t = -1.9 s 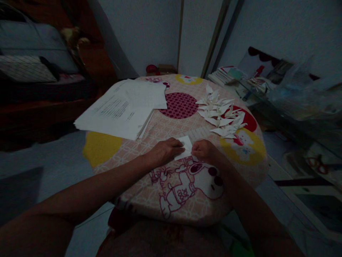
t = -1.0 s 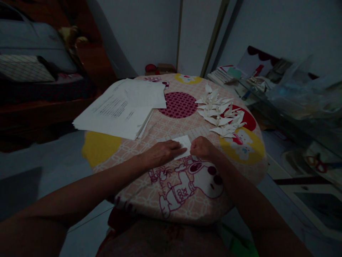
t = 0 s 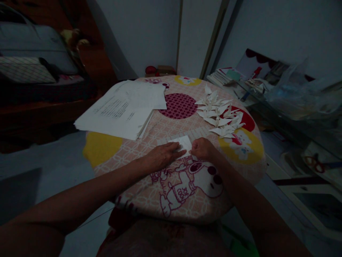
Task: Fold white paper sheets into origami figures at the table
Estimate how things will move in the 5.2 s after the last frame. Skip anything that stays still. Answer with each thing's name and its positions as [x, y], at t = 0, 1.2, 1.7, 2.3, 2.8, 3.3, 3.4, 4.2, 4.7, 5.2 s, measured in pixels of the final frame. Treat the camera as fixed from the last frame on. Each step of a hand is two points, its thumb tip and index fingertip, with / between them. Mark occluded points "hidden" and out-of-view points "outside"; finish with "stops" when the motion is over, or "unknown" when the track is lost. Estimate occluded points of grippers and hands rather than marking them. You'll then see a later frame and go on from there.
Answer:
left hand: [174, 157]/[185, 152] [164, 154]/[174, 155] [180, 146]/[179, 142] [184, 142]/[181, 144] [185, 145]/[183, 144] [184, 143]/[182, 144] [184, 141]/[181, 143] [174, 150]/[174, 152] [177, 158]/[174, 158] [175, 150]/[171, 154]
right hand: [191, 152]/[193, 154] [187, 151]/[186, 151] [186, 152]/[186, 151] [191, 137]/[192, 143] [192, 142]/[195, 146] [191, 145]/[191, 147] [196, 142]/[197, 144] [188, 154]/[188, 159] [185, 153]/[186, 160] [183, 151]/[185, 155]

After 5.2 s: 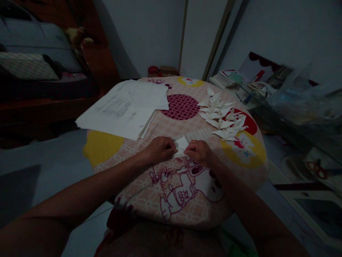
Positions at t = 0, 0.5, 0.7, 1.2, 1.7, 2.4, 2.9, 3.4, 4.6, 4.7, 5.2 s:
left hand: [177, 151]/[172, 155] [175, 154]/[171, 156] [175, 154]/[171, 156] [172, 153]/[177, 157] [173, 157]/[178, 159] [172, 158]/[178, 159] [174, 161]/[181, 158] [172, 164]/[180, 158] [174, 162]/[180, 157] [174, 162]/[180, 157] [170, 163]/[174, 163]
right hand: [184, 152]/[186, 157] [184, 153]/[185, 156] [184, 153]/[185, 157] [184, 152]/[185, 155] [183, 152]/[185, 154] [191, 154]/[193, 157] [192, 154]/[192, 156] [189, 154]/[190, 156] [198, 153]/[197, 154] [199, 151]/[199, 152] [187, 155]/[186, 153]

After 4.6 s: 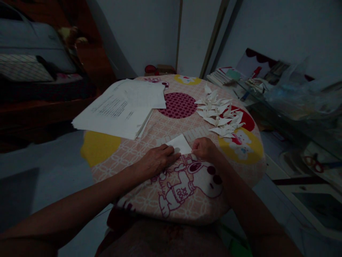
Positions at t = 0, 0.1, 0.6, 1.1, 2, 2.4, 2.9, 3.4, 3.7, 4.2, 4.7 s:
small folded white paper: [181, 145] [181, 145] [177, 145] [178, 145] [180, 145] [184, 147] [186, 147] [187, 148] [190, 149] [192, 147] [192, 144]
left hand: [172, 160]/[178, 156] [172, 160]/[178, 156] [168, 162]/[173, 161] [173, 150]/[175, 136] [178, 147]/[176, 146] [181, 144]/[183, 141] [186, 142]/[192, 140] [191, 144]/[200, 143] [194, 143]/[197, 139] [190, 160]/[189, 153] [188, 151]/[187, 154]
right hand: [196, 150]/[195, 151] [197, 149]/[196, 150] [185, 153]/[184, 151] [185, 153]/[185, 151] [184, 147]/[190, 149] [187, 142]/[190, 143] [191, 142]/[195, 142] [189, 149]/[197, 147] [195, 147]/[197, 147] [200, 155]/[194, 150] [198, 149]/[198, 153]

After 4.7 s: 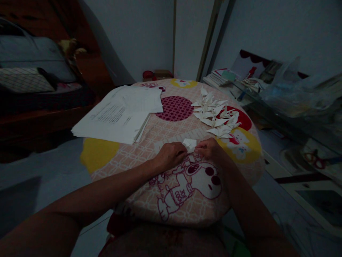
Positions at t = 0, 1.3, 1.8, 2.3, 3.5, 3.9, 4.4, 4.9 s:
left hand: [186, 153]/[185, 156] [184, 152]/[186, 148] [183, 152]/[185, 148] [183, 152]/[186, 149] [183, 155]/[189, 155] stops
right hand: [196, 150]/[196, 154] [193, 149]/[195, 152] [193, 148]/[195, 150] [193, 148]/[195, 150] [195, 149]/[196, 151] [197, 150]/[197, 152] [196, 150]/[197, 150] [188, 146]/[186, 147]

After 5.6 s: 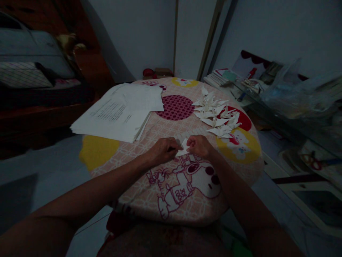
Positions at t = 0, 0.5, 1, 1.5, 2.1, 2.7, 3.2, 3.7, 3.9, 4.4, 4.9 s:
small folded white paper: [183, 148] [183, 148] [184, 147] [184, 147] [184, 147] [187, 146] stops
left hand: [176, 151]/[183, 152] [175, 154]/[179, 157] [178, 156]/[177, 157] [177, 154]/[177, 158] [177, 153]/[176, 157] [183, 152]/[183, 153] [183, 151]/[182, 152] [184, 150]/[182, 153] [183, 150]/[185, 149] [185, 150]/[189, 149] [184, 149]/[189, 148]

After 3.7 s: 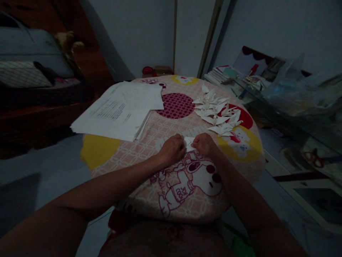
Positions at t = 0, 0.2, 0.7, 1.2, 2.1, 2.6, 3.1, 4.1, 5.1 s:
left hand: [184, 148]/[182, 151] [184, 148]/[185, 147] [185, 148]/[190, 147] stops

